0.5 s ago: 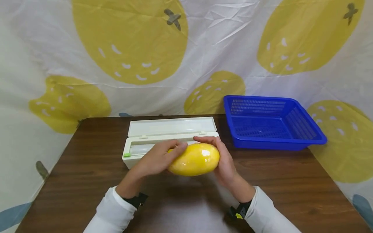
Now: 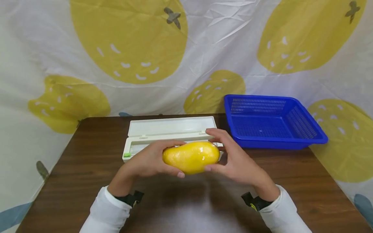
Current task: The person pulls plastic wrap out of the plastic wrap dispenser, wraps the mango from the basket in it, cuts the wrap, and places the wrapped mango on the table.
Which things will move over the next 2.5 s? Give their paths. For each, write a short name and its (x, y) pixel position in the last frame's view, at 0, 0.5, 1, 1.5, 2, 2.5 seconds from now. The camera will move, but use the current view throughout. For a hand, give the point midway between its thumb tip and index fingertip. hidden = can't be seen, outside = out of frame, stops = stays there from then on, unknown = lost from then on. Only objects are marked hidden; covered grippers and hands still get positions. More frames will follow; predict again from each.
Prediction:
plastic-wrapped yellow mango: (191, 157) (192, 160) (192, 161) (193, 168) (192, 184) (190, 190)
left hand: (185, 157) (184, 155) (176, 159) (177, 166) (178, 179) (178, 184)
right hand: (200, 145) (200, 158) (202, 159) (205, 165) (200, 178) (198, 183)

